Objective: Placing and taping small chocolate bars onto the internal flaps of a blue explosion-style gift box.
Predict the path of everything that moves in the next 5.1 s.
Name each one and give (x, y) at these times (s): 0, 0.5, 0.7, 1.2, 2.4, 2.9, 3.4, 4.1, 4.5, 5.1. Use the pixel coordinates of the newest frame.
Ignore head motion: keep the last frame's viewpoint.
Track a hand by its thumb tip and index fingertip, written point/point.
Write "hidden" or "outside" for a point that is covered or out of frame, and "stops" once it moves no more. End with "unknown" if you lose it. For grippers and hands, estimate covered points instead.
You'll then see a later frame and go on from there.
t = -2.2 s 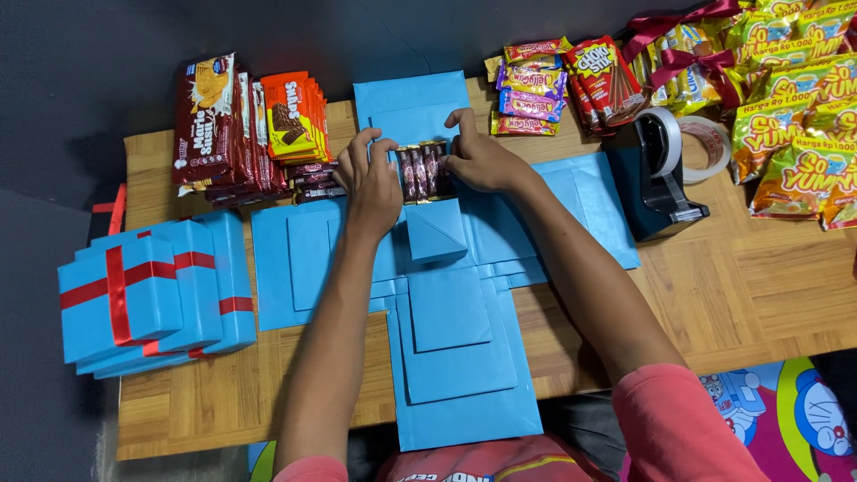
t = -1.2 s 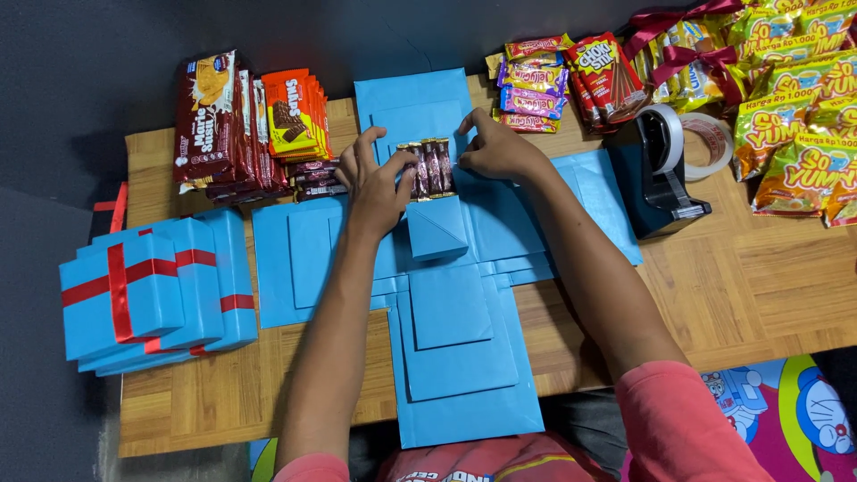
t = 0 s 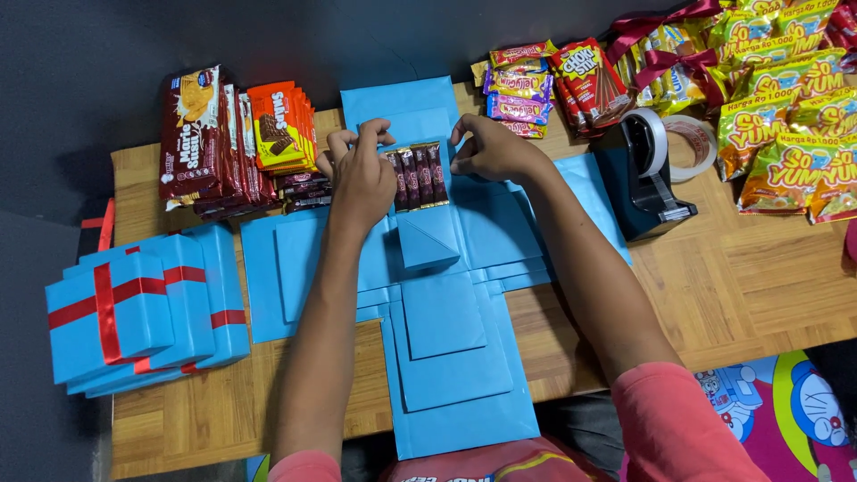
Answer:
left hand: (378, 157)/(391, 128) (378, 161)/(390, 132) (376, 160)/(389, 128) (375, 162)/(388, 129) (377, 189)/(371, 151) (376, 189)/(370, 149) (375, 189)/(367, 145) (373, 184)/(365, 147) (374, 192)/(366, 149) (378, 202)/(403, 186)
right hand: (455, 171)/(450, 148) (456, 169)/(454, 137) (466, 158)/(460, 136) (464, 165)/(456, 141) (454, 176)/(442, 165) (455, 175)/(442, 155) (457, 171)/(444, 148) (455, 168)/(445, 143) (460, 176)/(443, 148) (455, 183)/(432, 181)

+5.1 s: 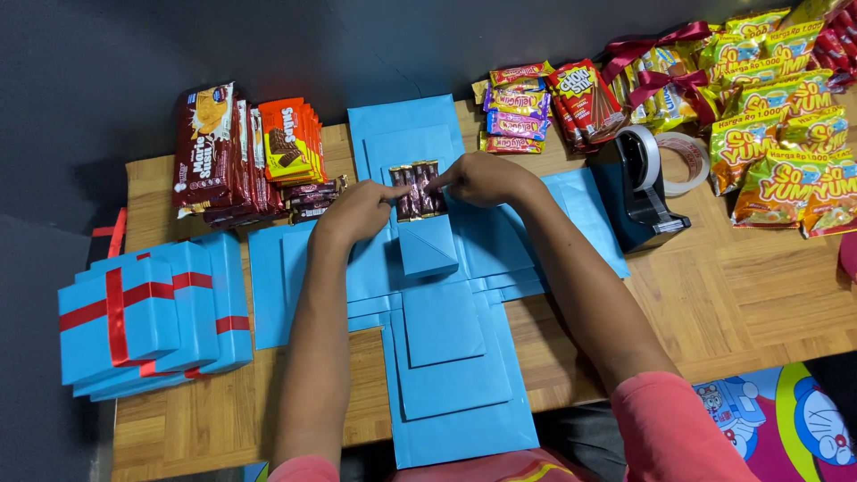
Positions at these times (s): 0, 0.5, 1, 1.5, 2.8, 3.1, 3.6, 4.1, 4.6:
left hand: (380, 209)/(404, 194) (368, 209)/(389, 200) (368, 208)/(386, 201) (370, 204)/(386, 197) (390, 273)/(395, 234) (391, 217)/(400, 185) (400, 210)/(408, 185) (399, 207)/(404, 183) (320, 195)/(325, 191)
right hand: (455, 191)/(433, 189) (468, 187)/(449, 185) (461, 178)/(448, 179) (460, 185)/(448, 185) (474, 262)/(469, 222) (448, 202)/(439, 174) (440, 196)/(422, 179) (443, 194)/(426, 172) (447, 187)/(437, 167)

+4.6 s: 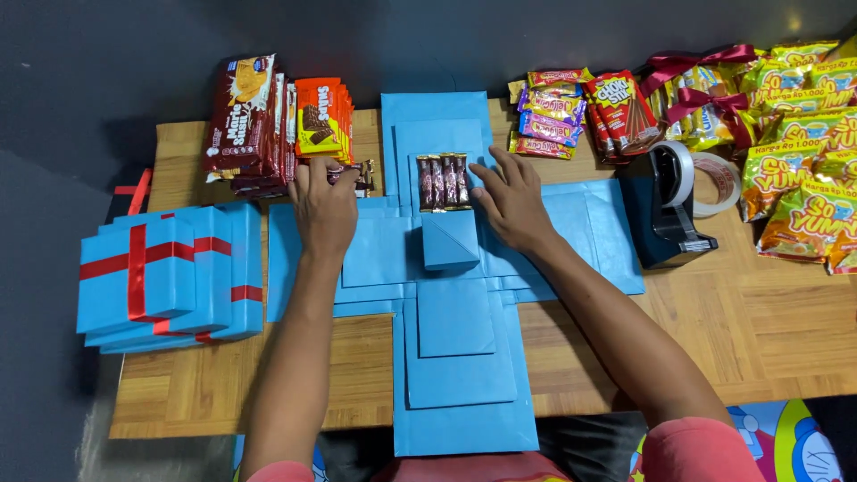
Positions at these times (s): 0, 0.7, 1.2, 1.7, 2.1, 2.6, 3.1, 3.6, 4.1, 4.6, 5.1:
small maroon chocolate bar: hidden hidden (387, 185) (435, 216) (434, 224) (433, 224) (444, 220) (488, 285) (479, 297) (483, 302) (484, 304)
small maroon chocolate bar: hidden hidden hidden (362, 180) (362, 180) (362, 180) (362, 180) (368, 172) (367, 170) (369, 171) (368, 162)
left hand: (349, 181)/(354, 178) (353, 178)/(355, 177) (369, 176)/(370, 172) (427, 208)/(429, 200) (415, 215)/(417, 210) (437, 244)/(424, 201) (423, 231)/(418, 217) (364, 183)/(361, 174) (356, 183)/(361, 177) (356, 183)/(356, 170) (357, 175)/(357, 167)
right hand: (476, 187)/(467, 166) (474, 187)/(468, 169) (474, 183)/(466, 168) (447, 231)/(446, 221) (445, 239)/(443, 224) (449, 234)/(446, 223) (462, 229)/(456, 222) (501, 294)/(499, 299) (494, 293)/(488, 290) (495, 305)/(485, 307) (511, 290)/(497, 290)

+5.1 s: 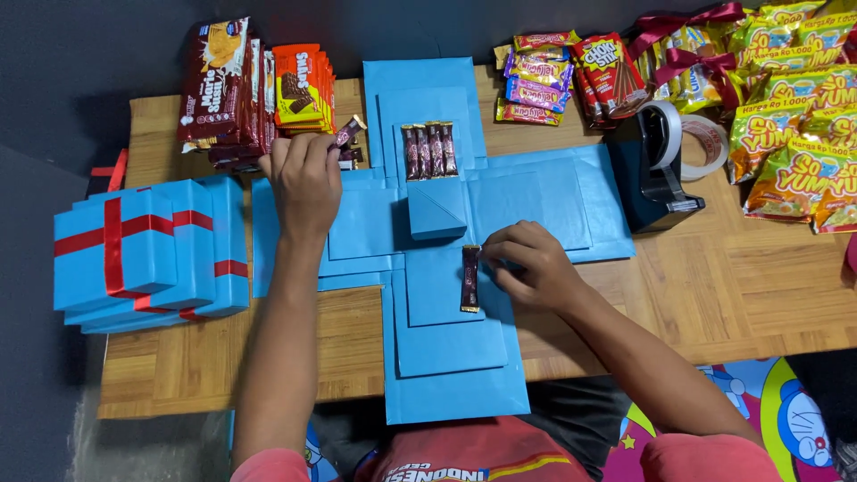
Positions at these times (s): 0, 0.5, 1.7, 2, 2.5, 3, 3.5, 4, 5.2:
small maroon chocolate bar: (345, 134) (445, 229) (444, 228) (446, 223) (441, 271) (447, 281) (450, 276) stops
left hand: (335, 148)/(335, 140) (436, 236)/(438, 217) (441, 233)/(434, 225) (437, 225)/(433, 216) (437, 271)/(442, 256) (435, 289)/(427, 283) (442, 281)/(431, 294) (443, 285)/(428, 299) (429, 234)/(415, 243)
right hand: (492, 259)/(478, 259) (465, 236)/(459, 224) (464, 248)/(464, 247) (467, 245)/(464, 242) (480, 256)/(482, 250) (471, 278)/(472, 264) (470, 282)/(473, 271) (470, 282)/(475, 269) (484, 253)/(488, 246)

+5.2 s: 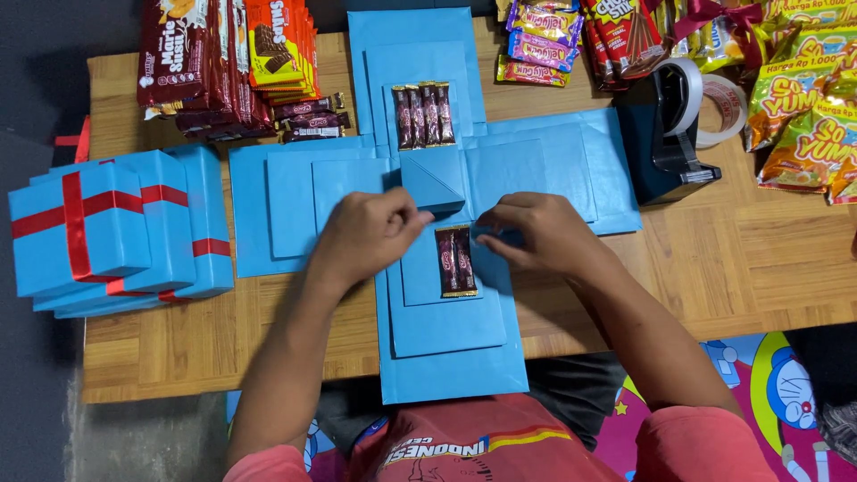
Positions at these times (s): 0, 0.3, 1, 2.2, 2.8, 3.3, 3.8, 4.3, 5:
strip of clear tape: hidden hidden (699, 131) (705, 190) (695, 184) (683, 195) (489, 250) (456, 253) (453, 247)
left hand: (421, 218)/(405, 228) (365, 177)/(357, 178) (369, 185)/(361, 182) (373, 188)/(364, 184) (370, 188)/(364, 184) (343, 167)/(350, 174) (430, 242)/(438, 251) (439, 254)/(440, 260) (434, 244)/(436, 257)
right hand: (483, 237)/(487, 229) (601, 156)/(600, 152) (706, 145)/(705, 130) (707, 191)/(720, 174) (691, 185)/(696, 177) (682, 194)/(686, 188) (503, 249)/(493, 222) (467, 255)/(460, 232) (465, 246)/(464, 252)

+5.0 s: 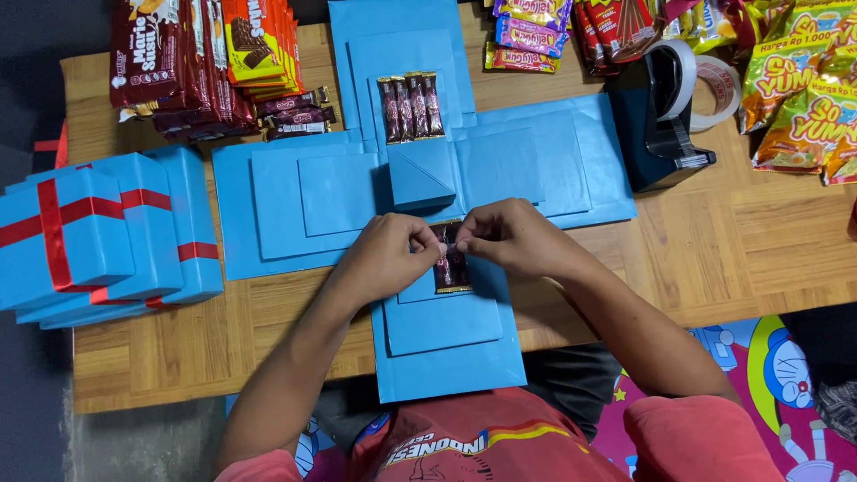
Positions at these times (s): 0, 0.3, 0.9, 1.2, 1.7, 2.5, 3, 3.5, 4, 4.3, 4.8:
left hand: (432, 245)/(434, 259) (434, 251)/(432, 263) (435, 252)/(429, 268) (432, 253)/(430, 266) (439, 252)/(434, 262) (443, 262)/(432, 258) (442, 267)/(442, 259) (441, 277)/(441, 263) (442, 271)/(442, 262) (435, 252)/(433, 268) (434, 252)/(428, 274)
right hand: (464, 247)/(463, 253) (464, 252)/(458, 226) (458, 254)/(456, 233) (459, 255)/(457, 239) (458, 255)/(456, 246) stops

